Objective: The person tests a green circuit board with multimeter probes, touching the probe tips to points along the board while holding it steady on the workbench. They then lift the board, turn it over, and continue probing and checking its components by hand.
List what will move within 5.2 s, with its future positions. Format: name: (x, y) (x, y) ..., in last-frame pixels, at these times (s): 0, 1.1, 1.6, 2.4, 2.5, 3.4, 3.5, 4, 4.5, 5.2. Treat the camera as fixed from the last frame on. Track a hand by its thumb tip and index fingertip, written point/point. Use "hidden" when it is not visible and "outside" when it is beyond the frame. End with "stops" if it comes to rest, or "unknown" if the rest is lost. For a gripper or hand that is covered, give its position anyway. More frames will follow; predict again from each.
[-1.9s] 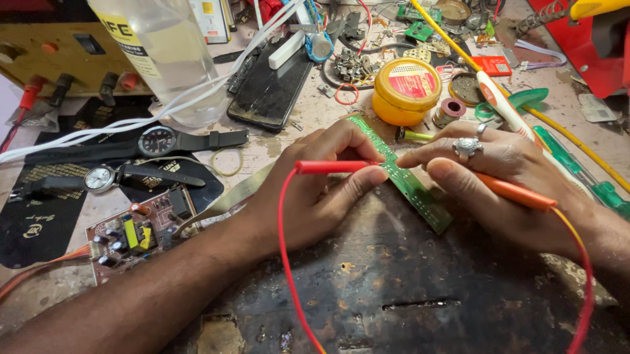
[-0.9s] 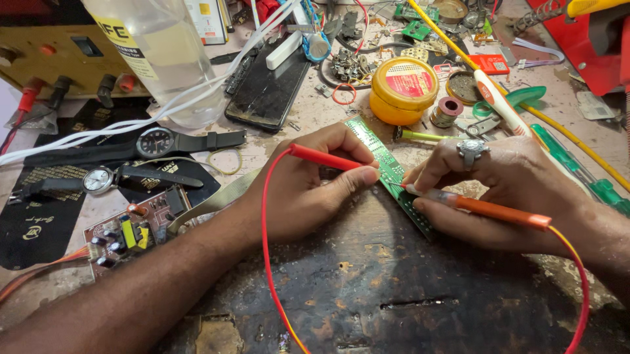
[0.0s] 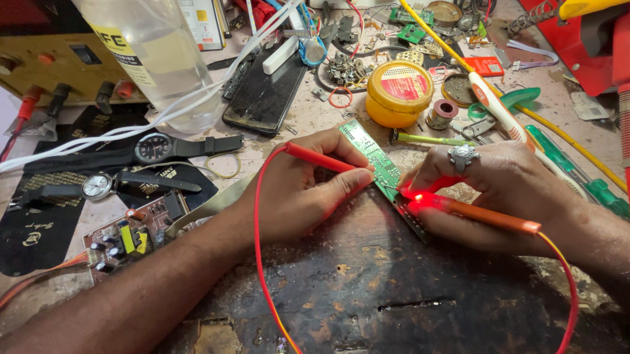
red test probe: (324, 160) (329, 158) (330, 158) (322, 152) (322, 152) (324, 151) (323, 150) (322, 148) (323, 151) (339, 158)
orange test probe with indicator light: (471, 211) (473, 213) (471, 214) (469, 211) (466, 210) (455, 210) (455, 210) (452, 209) (450, 210) (472, 211)
left hand: (366, 182)/(359, 175) (372, 183)/(367, 173) (370, 180)/(365, 176) (363, 171)/(354, 166) (364, 170)/(355, 164) (363, 167)/(357, 162) (364, 167)/(357, 162) (363, 165)/(356, 162) (363, 169)/(357, 165) (376, 175)/(369, 166)
right hand: (428, 218)/(423, 192) (423, 211)/(432, 196) (422, 212)/(432, 196) (419, 207)/(427, 193) (417, 205)/(426, 191) (410, 204)/(418, 189) (410, 204)/(418, 189) (413, 208)/(413, 183) (413, 207)/(406, 183) (421, 200)/(430, 189)

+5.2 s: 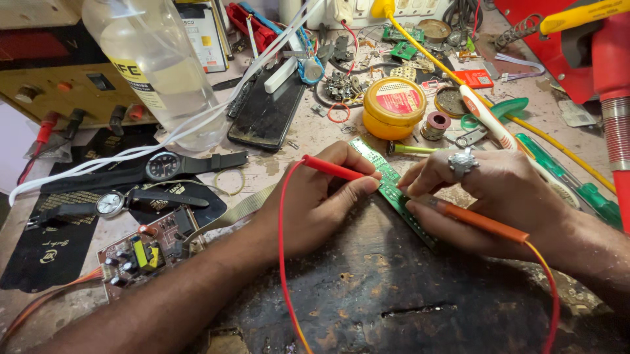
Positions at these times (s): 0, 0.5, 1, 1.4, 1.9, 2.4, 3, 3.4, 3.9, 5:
red test probe: (338, 170) (333, 167) (331, 168) (325, 163) (333, 168) (330, 151) (330, 148) (331, 151) (319, 143) (329, 146)
orange test probe with indicator light: (469, 217) (463, 218) (463, 219) (462, 220) (459, 218) (455, 213) (452, 210) (457, 205) (456, 198) (452, 197)
left hand: (374, 186)/(367, 177) (369, 188)/(365, 177) (370, 189)/(364, 180) (367, 181)/(359, 175) (371, 186)/(364, 181) (365, 168)/(357, 165) (369, 165)/(360, 165) (371, 168)/(362, 168) (359, 156)/(355, 158) (365, 165)/(360, 160)
right hand: (419, 209)/(427, 197) (416, 212)/(425, 201) (416, 214)/(425, 202) (416, 215)/(425, 203) (421, 219)/(411, 195) (411, 207)/(412, 189) (407, 205)/(409, 188) (411, 200)/(413, 184) (414, 198)/(425, 190) (412, 200)/(417, 185)

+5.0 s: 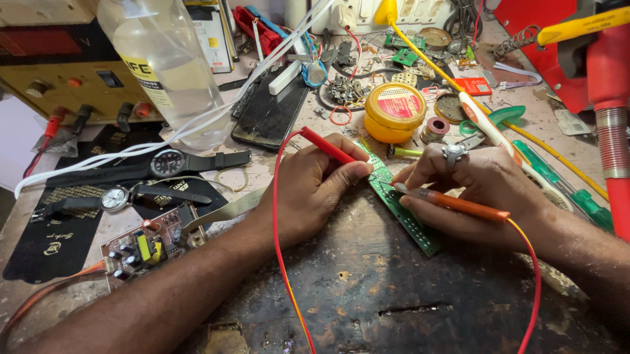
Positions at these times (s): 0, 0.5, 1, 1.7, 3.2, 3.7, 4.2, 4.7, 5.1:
green circuit board: (395, 198) (396, 198) (388, 170) (392, 169) (396, 177) (402, 192) (397, 191) stops
orange test probe with indicator light: (451, 202) (468, 184) (460, 185) (460, 182) (455, 190) (481, 180) (464, 192) (459, 194) (456, 194)
left hand: (366, 168)/(361, 163) (367, 169)/(360, 164) (364, 155)/(360, 152) (367, 155)/(366, 153) (374, 168)/(372, 164) (374, 173)/(367, 171) (372, 173)/(365, 170) (373, 176)/(366, 174) (369, 170)/(364, 170)
right hand: (411, 203)/(416, 188) (415, 187)/(414, 180) (413, 196)/(410, 165) (420, 195)/(426, 171) (416, 210)/(425, 160) (430, 174)/(411, 166) (426, 197)/(431, 187) (426, 199)/(428, 191) (422, 197)/(429, 184)

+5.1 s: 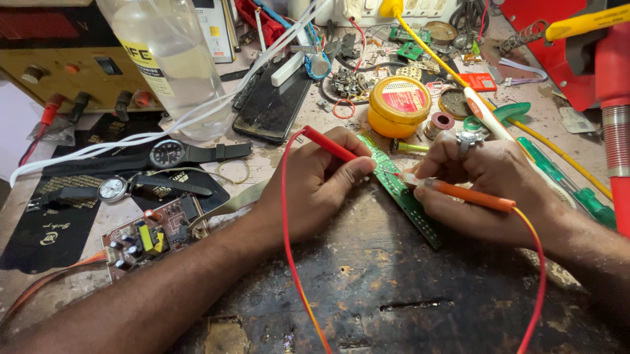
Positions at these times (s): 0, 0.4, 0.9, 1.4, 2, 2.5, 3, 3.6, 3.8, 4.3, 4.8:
right hand: (423, 194)/(430, 181) (419, 196)/(425, 178) (417, 198)/(423, 184) (414, 197)/(422, 180) (418, 196)/(429, 182) (421, 199)/(428, 181) (423, 198)/(432, 188) (422, 197)/(427, 191) (429, 198)/(432, 193) (425, 201)/(428, 193) (432, 202)/(432, 197)

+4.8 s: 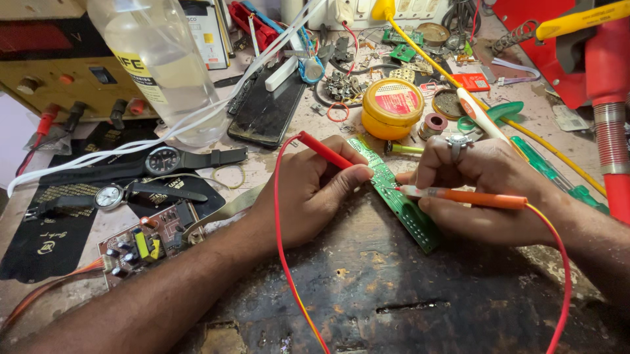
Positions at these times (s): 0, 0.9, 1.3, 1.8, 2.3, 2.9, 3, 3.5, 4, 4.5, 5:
red test probe: (329, 153) (328, 152) (332, 154) (332, 155) (325, 149) (325, 151) (325, 151) (320, 149) (322, 151) (307, 143) (307, 139)
orange test probe with indicator light: (464, 197) (462, 199) (462, 200) (460, 202) (460, 199) (448, 201) (448, 201) (448, 199) (445, 201) (452, 199) (434, 184)
left hand: (365, 173)/(359, 173) (363, 174)/(358, 172) (367, 175)/(364, 169) (370, 176)/(363, 173) (363, 166)/(357, 164) (361, 170)/(356, 169) (363, 171)/(357, 170) (359, 167)/(352, 165) (359, 168)/(353, 167) (350, 152)/(348, 153) (345, 141)/(339, 142)
right hand: (428, 202)/(428, 198) (431, 203)/(434, 197) (430, 204)/(426, 195) (424, 208)/(423, 195) (425, 203)/(422, 195) (417, 201)/(417, 189) (416, 203)/(418, 186) (414, 202)/(414, 184) (417, 204)/(411, 181) (412, 198)/(415, 177) (406, 182)/(401, 161)

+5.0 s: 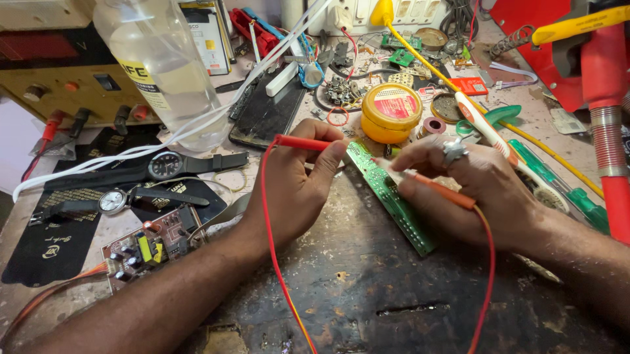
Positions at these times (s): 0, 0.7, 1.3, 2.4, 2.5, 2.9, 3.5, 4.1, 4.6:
red test probe: (307, 144) (359, 210) (363, 222) (356, 199) (355, 194) (354, 193) (352, 190) (352, 191) (358, 198)
orange test probe with indicator light: (433, 187) (505, 175) (504, 215) (505, 217) (503, 218) (497, 217) (494, 217) (500, 217) (506, 222)
left hand: (344, 145)/(339, 146) (394, 219)/(385, 199) (396, 239)/(387, 215) (392, 222)/(385, 211) (391, 220)/(385, 209) (392, 218)/(387, 209) (388, 214)/(383, 205) (391, 217)/(388, 209) (397, 226)/(395, 218)
right hand: (405, 185)/(400, 164) (449, 183)/(438, 178) (452, 234)/(434, 217) (451, 236)/(440, 223) (449, 235)/(438, 224) (437, 238)/(425, 225) (449, 234)/(435, 222) (452, 238)/(435, 225) (457, 243)/(428, 220)

